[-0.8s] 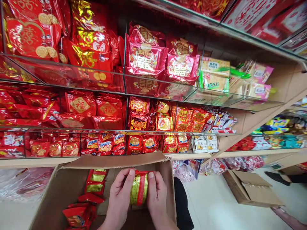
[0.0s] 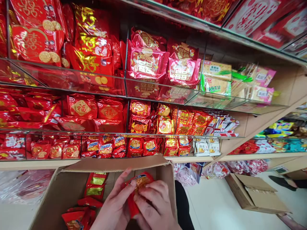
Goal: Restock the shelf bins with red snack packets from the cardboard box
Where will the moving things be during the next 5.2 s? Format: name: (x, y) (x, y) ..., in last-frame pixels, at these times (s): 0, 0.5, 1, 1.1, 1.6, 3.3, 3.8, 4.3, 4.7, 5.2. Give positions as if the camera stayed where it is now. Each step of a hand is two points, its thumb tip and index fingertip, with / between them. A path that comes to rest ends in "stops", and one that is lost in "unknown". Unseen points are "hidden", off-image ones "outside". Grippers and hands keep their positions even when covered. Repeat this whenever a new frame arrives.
small stack of red and gold snack packets: (138, 190) (141, 194) (171, 153) (156, 150) hidden hidden hidden hidden hidden hidden
red snack packet with blue and gold label: hidden hidden hidden hidden hidden hidden hidden (90, 219) (128, 202) (131, 205)
left hand: (131, 181)/(130, 169) (138, 194)/(138, 175) (122, 173)/(126, 167) (123, 158)/(128, 155) (133, 160)/(132, 153) (109, 198)/(117, 196) outside/(97, 199) (93, 220)/(93, 212) (116, 187)/(118, 190) (120, 185)/(120, 189)
right hand: (139, 213)/(137, 197) (150, 187)/(147, 179) (174, 159)/(177, 150) (163, 153)/(159, 145) (138, 144)/(132, 140) unknown

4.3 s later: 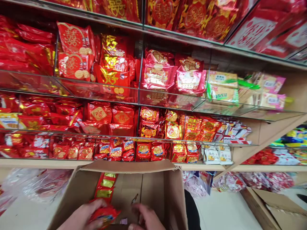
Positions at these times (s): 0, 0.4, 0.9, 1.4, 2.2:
red snack packet with blue and gold label: (104, 216) (140, 202) (143, 205) (149, 186) (146, 144)
left hand: (107, 217)/(107, 210) (129, 186)/(130, 190) (132, 184)/(132, 189) (152, 192)/(149, 183) (149, 144)/(149, 142)
right hand: outside/(129, 211) (151, 190)/(149, 191) (160, 193)/(156, 201) (156, 193)/(158, 184) (190, 179)/(188, 181)

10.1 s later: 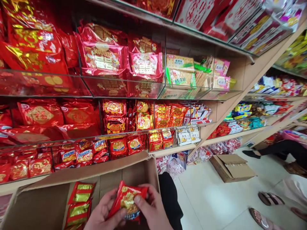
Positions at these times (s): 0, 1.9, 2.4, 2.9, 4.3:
left hand: (130, 207)/(121, 188) (131, 133)/(131, 129) (129, 134)/(128, 127) (129, 132)/(129, 128) (119, 209)/(121, 197)
right hand: (136, 201)/(138, 192) (154, 170)/(153, 168) unknown

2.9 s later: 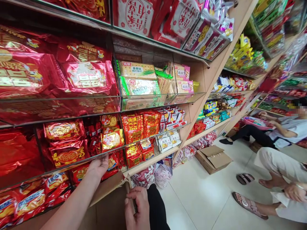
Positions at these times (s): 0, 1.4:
left hand: (100, 153)/(100, 148) outside

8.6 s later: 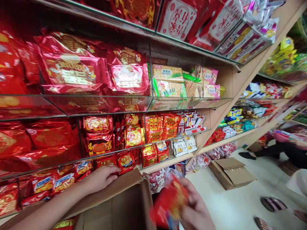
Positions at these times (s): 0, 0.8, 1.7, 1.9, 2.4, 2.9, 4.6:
red snack packet with blue and gold label: (169, 203) (122, 164) (124, 164) (124, 163) hidden hidden (120, 167)
left hand: (117, 177)/(123, 173) (102, 161)/(102, 159) (89, 162)/(95, 150) (85, 161)/(96, 149) (84, 163)/(94, 151) (78, 159)/(90, 147) outside/(68, 225)
right hand: (186, 212)/(178, 191) (129, 168)/(132, 164) (133, 167)/(132, 168) (126, 172)/(123, 166) (120, 173)/(121, 155) unknown

